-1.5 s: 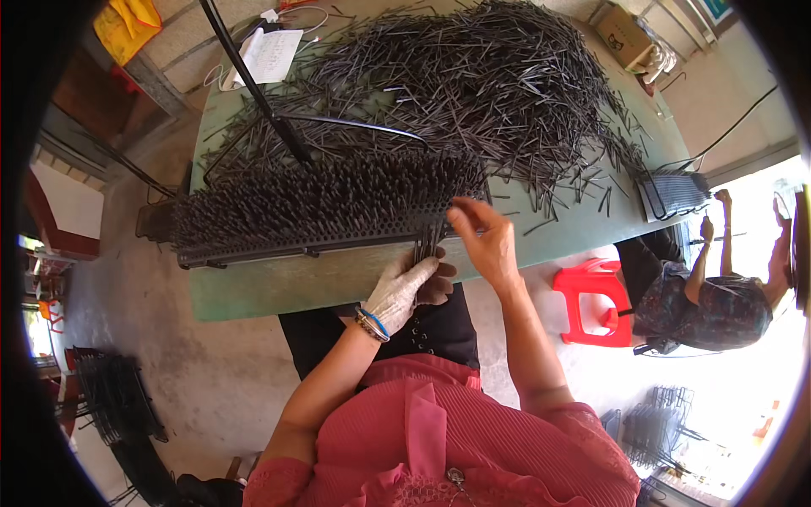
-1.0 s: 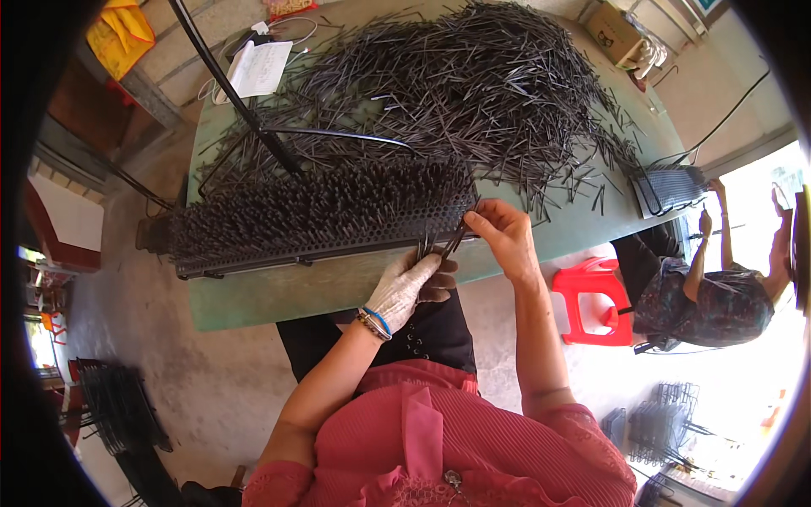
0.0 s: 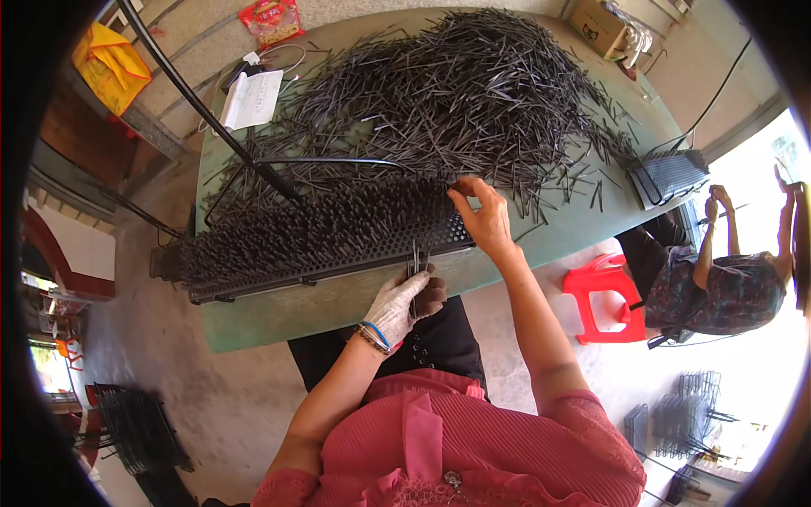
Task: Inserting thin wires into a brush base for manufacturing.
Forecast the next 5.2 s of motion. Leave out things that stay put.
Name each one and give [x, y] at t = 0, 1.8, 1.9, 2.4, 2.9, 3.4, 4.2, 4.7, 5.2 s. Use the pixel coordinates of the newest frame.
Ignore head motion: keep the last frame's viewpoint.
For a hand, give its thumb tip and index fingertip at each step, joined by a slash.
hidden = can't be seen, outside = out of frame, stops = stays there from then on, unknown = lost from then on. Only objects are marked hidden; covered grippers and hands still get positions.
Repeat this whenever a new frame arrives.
left hand: [422, 275]/[432, 272] [418, 271]/[431, 270] [420, 273]/[433, 273] [420, 274]/[432, 274] [423, 277]/[434, 275] [421, 276]/[432, 275] [433, 266]/[443, 261] [424, 272]/[438, 272] [426, 274]/[438, 275]
right hand: [454, 195]/[460, 181] [463, 195]/[461, 190] [460, 199]/[458, 194] [457, 204]/[458, 196] [455, 212]/[458, 203] [455, 213]/[459, 204] [491, 203]/[490, 197] [470, 192]/[475, 187] [464, 208]/[467, 201]

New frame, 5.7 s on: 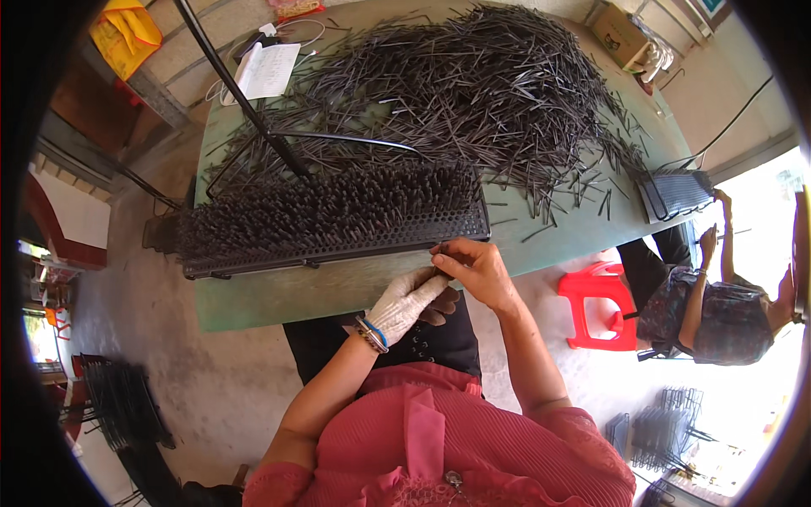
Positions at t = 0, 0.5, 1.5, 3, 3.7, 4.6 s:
left hand: [443, 276]/[451, 285] [380, 283]/[378, 276] [365, 285]/[365, 277] [195, 185]/[187, 173] [285, 146]/[243, 135] [279, 121]/[277, 122]
right hand: [438, 259]/[437, 254] [422, 201]/[424, 189] [420, 213]/[415, 198] [506, 250]/[509, 242] [504, 268]/[512, 259] [504, 269]/[510, 258]

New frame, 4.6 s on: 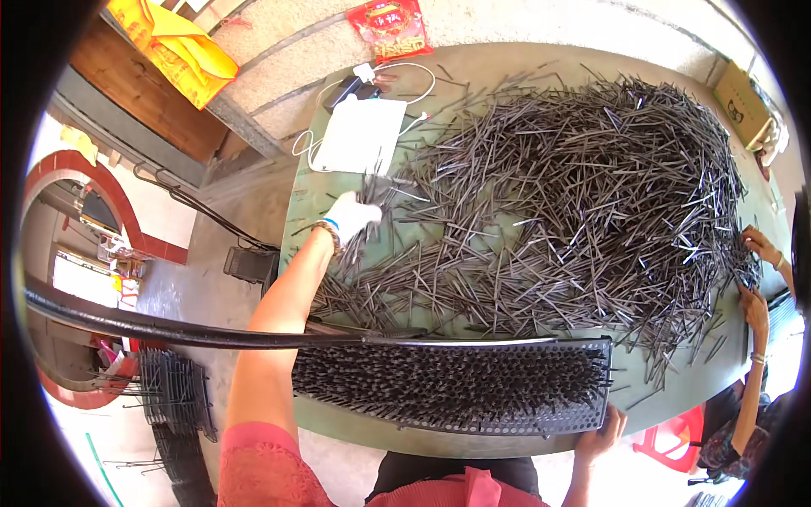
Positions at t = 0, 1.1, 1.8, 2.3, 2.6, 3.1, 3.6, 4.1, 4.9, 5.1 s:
thick bundle of thin black wires: [365, 213] [371, 207] [369, 198] [379, 212] [356, 195] [248, 233] [358, 447] [438, 440] [487, 449] [496, 448]
left hand: [380, 212]/[378, 208] [384, 188]/[387, 194] [387, 199]/[378, 192] [387, 197]/[386, 193] [365, 165]/[362, 178] [216, 181]/[225, 191] [326, 424]/[340, 417] [464, 451]/[437, 435] [514, 459]/[482, 437] [525, 475]/[479, 434]
right hand: [599, 416]/[609, 406] [599, 417]/[608, 408] [597, 415]/[608, 408] [596, 418]/[607, 409] [598, 418]/[607, 407] [606, 401]/[608, 395] [468, 438]/[426, 399] [491, 426]/[465, 414] [509, 420]/[496, 419] [514, 422]/[511, 421]

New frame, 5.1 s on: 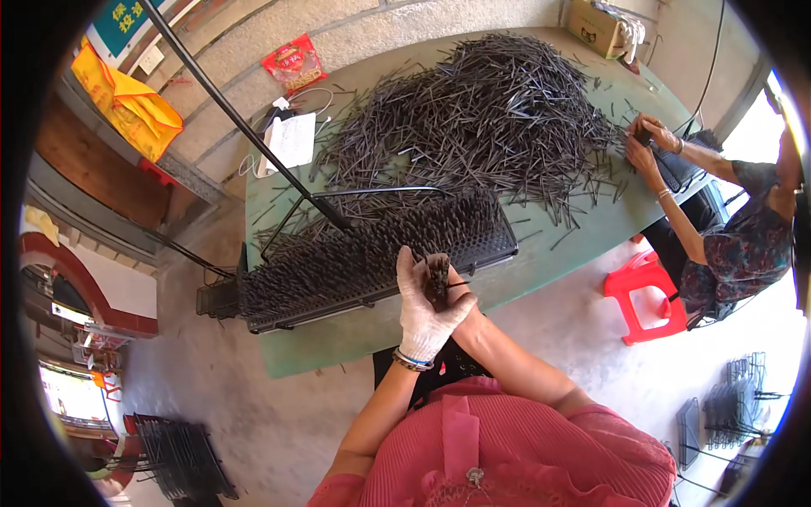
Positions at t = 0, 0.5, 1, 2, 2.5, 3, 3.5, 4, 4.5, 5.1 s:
thick bundle of thin black wires: [436, 283] [411, 294] [404, 310] [441, 305] [440, 305] [452, 305] [447, 302] stops
left hand: [472, 298]/[406, 251] [425, 286]/[410, 279] [395, 293]/[401, 293] [451, 304]/[457, 293] [450, 308]/[456, 305] [464, 321]/[469, 320] [461, 306]/[465, 300] [457, 306]/[461, 304] [457, 305]/[457, 296] [460, 307]/[463, 302]
right hand: [447, 270]/[441, 264] [433, 290]/[414, 288] [436, 293]/[433, 302] [479, 223]/[477, 210] [452, 231]/[450, 218] [453, 255]/[449, 259] [479, 217]/[480, 211] [467, 233]/[472, 227] [479, 255]/[474, 252] [479, 218]/[478, 209]

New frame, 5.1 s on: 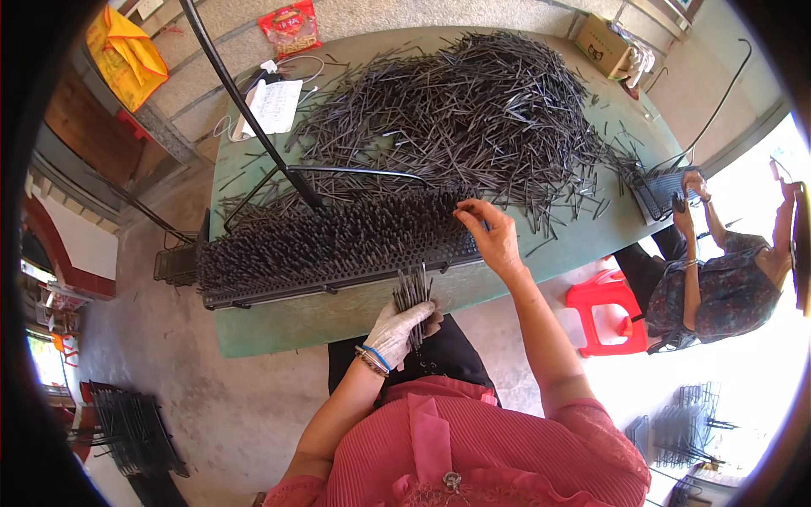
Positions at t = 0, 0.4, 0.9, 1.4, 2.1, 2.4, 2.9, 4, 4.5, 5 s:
thick bundle of thin black wires: [413, 299] [414, 300] [418, 300] [415, 297] [424, 297] [429, 296] stops
left hand: [428, 304]/[431, 299] [427, 303]/[432, 302] [430, 306]/[435, 305] [430, 300]/[435, 294] [436, 299]/[441, 292] [443, 298]/[447, 292] [442, 299]/[446, 293] [440, 296]/[443, 288] [446, 297]/[451, 292] [448, 297]/[451, 294]
right hand: [460, 215]/[460, 205] [456, 225]/[453, 210] [453, 234]/[449, 218] [453, 226]/[444, 213] [441, 271]/[442, 269] [450, 267]/[450, 264] [470, 213]/[472, 203] [455, 234]/[457, 221] [449, 274]/[446, 268] [457, 277]/[453, 263]

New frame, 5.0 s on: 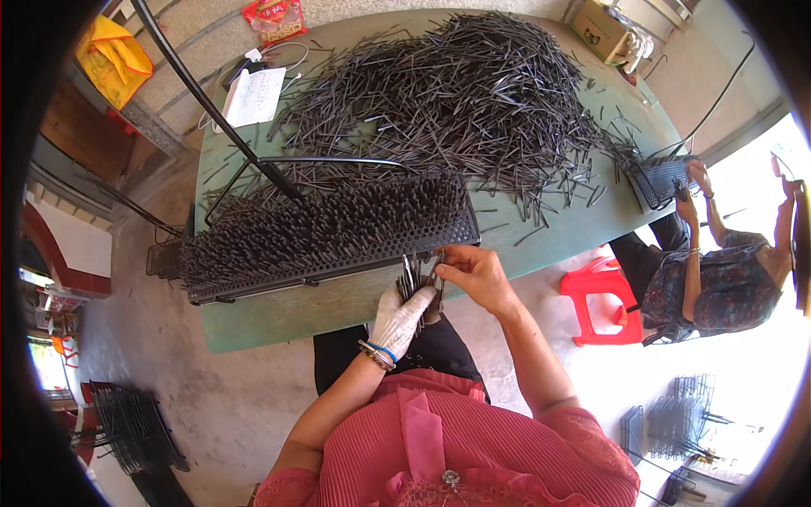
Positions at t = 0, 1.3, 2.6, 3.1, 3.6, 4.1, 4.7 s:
thick bundle of thin black wires: [413, 286] [415, 285] [400, 295] stops
left hand: [430, 289]/[434, 286] [431, 282]/[435, 276] [413, 290]/[419, 284] stops
right hand: [440, 269]/[436, 254] [464, 204]/[468, 188] [429, 243]/[431, 233] [407, 221]/[408, 205] [407, 227]/[403, 212] [406, 227]/[406, 219] [395, 234]/[391, 224]

